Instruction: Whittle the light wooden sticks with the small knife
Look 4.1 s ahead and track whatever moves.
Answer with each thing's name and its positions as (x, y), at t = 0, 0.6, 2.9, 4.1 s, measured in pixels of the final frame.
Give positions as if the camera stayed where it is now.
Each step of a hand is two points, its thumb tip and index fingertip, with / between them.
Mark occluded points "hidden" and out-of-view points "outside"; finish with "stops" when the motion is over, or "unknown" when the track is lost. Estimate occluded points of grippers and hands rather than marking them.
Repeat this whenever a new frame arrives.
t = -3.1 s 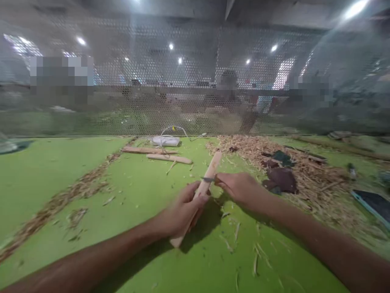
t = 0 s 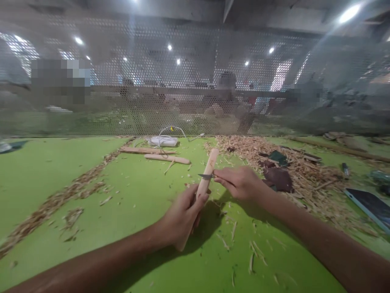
light wooden stick: (199, 199) (199, 198) (196, 194) (192, 192)
small knife: (227, 162) (214, 177) hidden hidden
left hand: (213, 192)/(209, 199) (213, 193)/(206, 202) (207, 187)/(206, 195) (205, 179)/(205, 189)

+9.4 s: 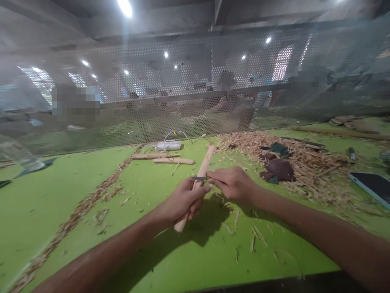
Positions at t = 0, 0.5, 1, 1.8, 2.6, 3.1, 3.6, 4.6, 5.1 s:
light wooden stick: (195, 188) (195, 190) (197, 190) (195, 191) (195, 186) (195, 188) (190, 225) (207, 252) (196, 239)
small knife: (207, 179) (208, 179) (210, 178) (209, 176) (207, 175) (211, 174) (250, 152) (224, 199) (219, 184)
left hand: (212, 187)/(203, 194) (212, 190)/(206, 194) (213, 191)/(203, 195) (213, 194)/(201, 193) (211, 190)/(201, 188) (211, 193)/(201, 188) (206, 215)/(193, 212) (231, 241)/(217, 251) (218, 223)/(205, 235)
right hand: (209, 179)/(204, 178) (209, 180)/(202, 179) (211, 178)/(206, 177) (209, 176)/(206, 178) (208, 177)/(202, 178) (212, 173)/(206, 171) (242, 149)/(237, 158) (225, 195)/(224, 199) (215, 183)/(211, 186)

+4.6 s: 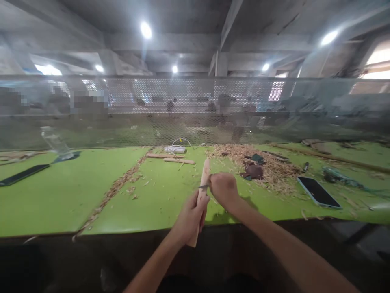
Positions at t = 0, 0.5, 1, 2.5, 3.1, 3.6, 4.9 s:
light wooden stick: (200, 202) (195, 198) (194, 209) (190, 192) (172, 203) (168, 219) (174, 206)
small knife: (213, 185) (211, 177) (237, 165) (222, 146) (189, 177) (211, 150) (189, 181)
left hand: (213, 194)/(206, 204) (207, 189)/(199, 199) (207, 197)/(199, 210) (200, 182)/(195, 196) (187, 193)/(177, 204) (183, 213)/(177, 228) (186, 199)/(178, 211)
right hand: (213, 182)/(213, 186) (208, 175)/(205, 178) (227, 165)/(227, 164) (219, 145)/(220, 149) (187, 174)/(186, 179) (209, 152)/(210, 154) (187, 177)/(186, 183)

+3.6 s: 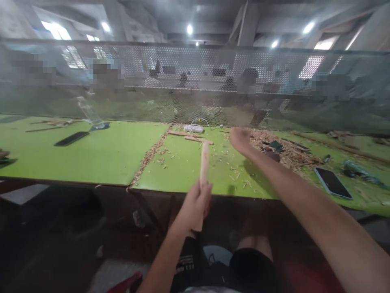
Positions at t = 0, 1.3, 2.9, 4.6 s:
light wooden stick: (202, 186) (201, 177) (202, 193) (207, 206)
small knife: (235, 133) (210, 159) (239, 142) (223, 169)
left hand: (216, 183)/(207, 193) (211, 174)/(203, 181) (214, 192)/(208, 205) (210, 201)/(209, 209)
right hand: (233, 135)/(232, 137) (209, 156)/(206, 160) (234, 140)/(237, 151) (219, 168)/(217, 173)

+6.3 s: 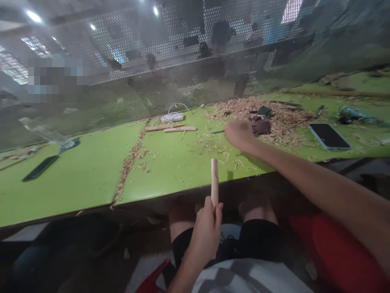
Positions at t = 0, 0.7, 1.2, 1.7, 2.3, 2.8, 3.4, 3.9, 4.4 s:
light wooden stick: (214, 205) (209, 201) (207, 196) (222, 215) (203, 195) (207, 202) (205, 200) (203, 202) (210, 224)
small knife: hidden (222, 172) (221, 178) (218, 174) (216, 170) (216, 169) (217, 169) (225, 152) (233, 135)
left hand: (220, 205)/(218, 214) (216, 196)/(215, 206) (217, 188)/(212, 200) (224, 199)/(218, 213) (214, 187)/(208, 197) (219, 198)/(214, 213) (216, 192)/(210, 202) (215, 196)/(208, 207) (220, 217)/(213, 231)

